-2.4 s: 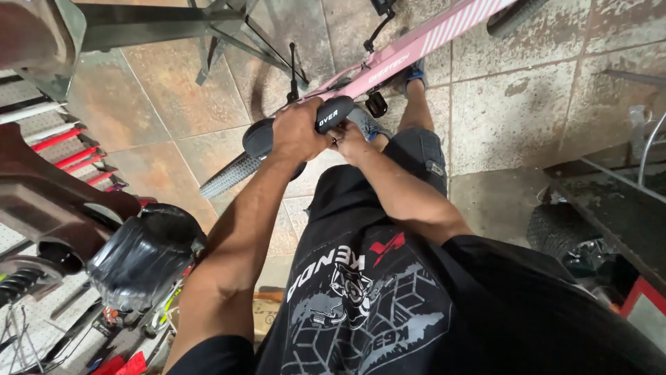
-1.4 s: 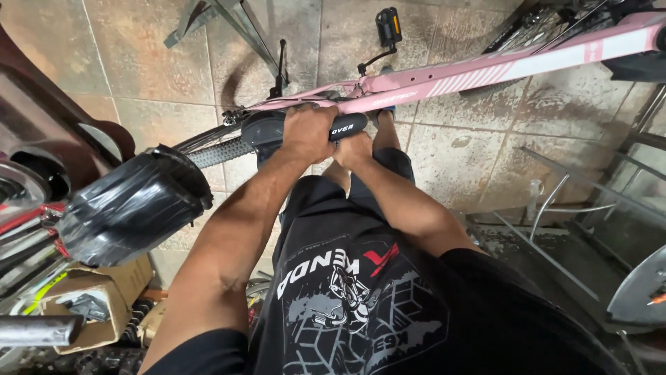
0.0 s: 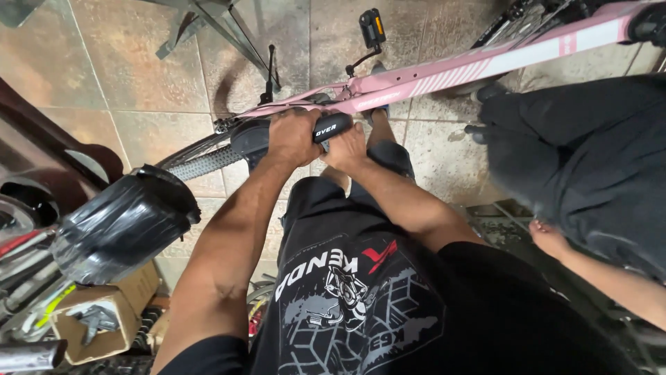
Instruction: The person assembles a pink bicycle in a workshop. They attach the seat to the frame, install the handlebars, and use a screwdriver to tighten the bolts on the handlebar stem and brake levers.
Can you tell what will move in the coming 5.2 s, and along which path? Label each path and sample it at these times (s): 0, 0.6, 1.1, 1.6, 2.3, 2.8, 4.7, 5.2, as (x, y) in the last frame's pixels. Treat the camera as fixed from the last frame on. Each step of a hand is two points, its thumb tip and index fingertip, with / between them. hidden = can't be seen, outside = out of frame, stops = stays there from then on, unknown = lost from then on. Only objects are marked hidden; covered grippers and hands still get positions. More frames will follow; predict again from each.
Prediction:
pink bicycle: (408, 83) (414, 84) (412, 84) (415, 85) (411, 84) (402, 89) (323, 158) (317, 123)
left hand: (320, 149)/(318, 124) (324, 150)/(320, 112) (323, 150)/(319, 110) (347, 98)/(339, 110) (319, 83)/(308, 103) (341, 96)/(334, 115) (302, 166)/(287, 124) (305, 169)/(284, 125)
right hand: (313, 150)/(326, 129) (326, 143)/(322, 116) (329, 147)/(323, 116) (322, 148)/(320, 119) (322, 144)/(325, 115) (323, 148)/(325, 125) unknown

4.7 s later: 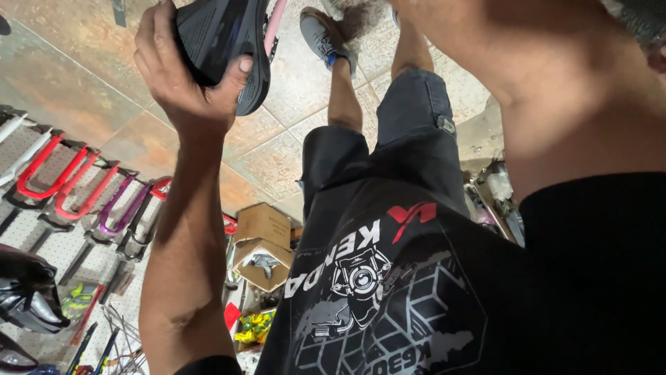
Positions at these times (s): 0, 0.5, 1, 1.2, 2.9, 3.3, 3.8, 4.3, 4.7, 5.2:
pink bicycle: (275, 23) outside outside outside outside (378, 45) (294, 167) (262, 195) (257, 169) (267, 150)
left hand: (247, 63)/(167, 1) (262, 63)/(179, 6) (284, 94)/(209, 47) (290, 111)/(218, 61) (246, 172)/(240, 153) (262, 214)/(261, 198) (210, 237)/(208, 225) (170, 227)/(162, 223) (154, 224)/(161, 215) (158, 227)/(154, 209)

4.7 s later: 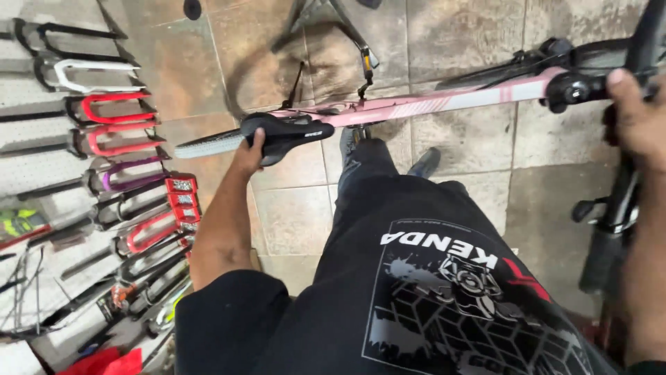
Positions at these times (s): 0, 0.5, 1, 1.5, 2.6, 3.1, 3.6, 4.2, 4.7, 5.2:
pink bicycle: (401, 106) (428, 91) (449, 92) (458, 82) (446, 92) (441, 98) (444, 95) stops
left hand: (266, 129)/(255, 141) (291, 116)/(281, 114) (340, 141)/(336, 98) (358, 130)/(358, 92) (369, 135)/(380, 114) (373, 136)/(381, 118) (375, 133)/(378, 115) (369, 136)/(383, 114) (384, 106)/(387, 99) (416, 9)/(399, 34)
right hand: (615, 76)/(615, 97) outside (565, 174)/(622, 158) (368, 256)/(380, 257) (373, 111)/(377, 111) (386, 118)/(377, 120) (369, 122)/(378, 123) (455, 163)/(453, 162) (383, 131)/(382, 137) (356, 125)/(366, 135)

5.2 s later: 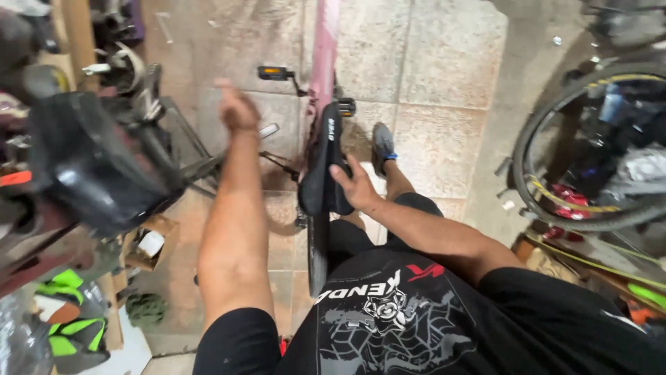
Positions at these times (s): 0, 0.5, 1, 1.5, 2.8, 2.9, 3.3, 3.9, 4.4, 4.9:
pink bicycle: (324, 63) (331, 65) (334, 53) (337, 65) (341, 69) (344, 65) (339, 62) (339, 58) (329, 15) outside
left hand: (234, 84)/(254, 104) (228, 76)/(250, 100) (305, 123)/(310, 138) (318, 136)/(323, 147) (349, 138)/(334, 144) (353, 138)/(336, 141) (358, 139)/(342, 142) (358, 144)/(338, 144) (337, 147)/(310, 152) (327, 160)/(304, 169)
right hand: (333, 167)/(346, 156) (331, 168)/(336, 159) (392, 117)/(384, 124) (407, 65)/(386, 76) (336, 140)/(352, 153) (337, 142)/(351, 152) (345, 147)/(355, 149) (342, 147)/(344, 143) (472, 5)/outside outside

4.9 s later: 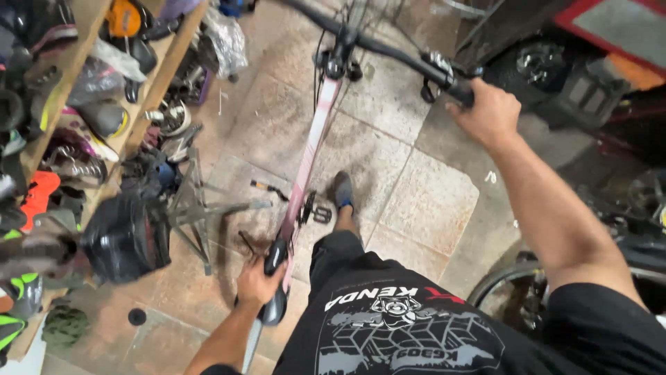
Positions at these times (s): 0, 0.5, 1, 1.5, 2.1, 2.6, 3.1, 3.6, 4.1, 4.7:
pink bicycle: (310, 151) (322, 123) (378, 35) outside outside outside outside outside outside outside
left hand: (287, 266)/(268, 265) outside outside outside outside outside outside outside outside outside
right hand: (453, 108)/(466, 93) (467, 70)/(487, 77) (497, 34)/(512, 35) outside outside outside outside outside outside outside

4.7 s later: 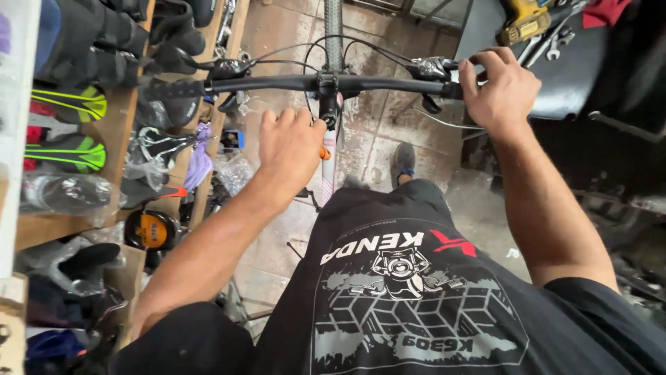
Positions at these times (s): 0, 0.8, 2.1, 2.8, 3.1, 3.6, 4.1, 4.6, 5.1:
pink bicycle: (328, 167) (334, 173) (338, 157) (336, 160) (333, 157) (331, 159) (337, 154) (360, 123) (358, 144)
orange-handled hex driver: (323, 149) (292, 155) (294, 144) (290, 135) (291, 129) (283, 133) (260, 114) (427, 130) (424, 121)
left hand: (304, 145)/(314, 138) (312, 152)/(315, 140) (317, 144)/(318, 131) (311, 122)/(308, 133) (303, 115)/(304, 134) (297, 106)/(294, 129) (274, 108)/(268, 125) (392, 147)/(401, 136) (339, 70)/(326, 68)
right hand: (464, 63)/(471, 61) (491, 74)/(494, 74) (489, 72)/(496, 69) (484, 71)/(491, 69) (480, 74)/(487, 71) (471, 77)/(478, 74) (475, 76)/(487, 65) (412, 155)/(410, 137) (392, 136)/(401, 135)

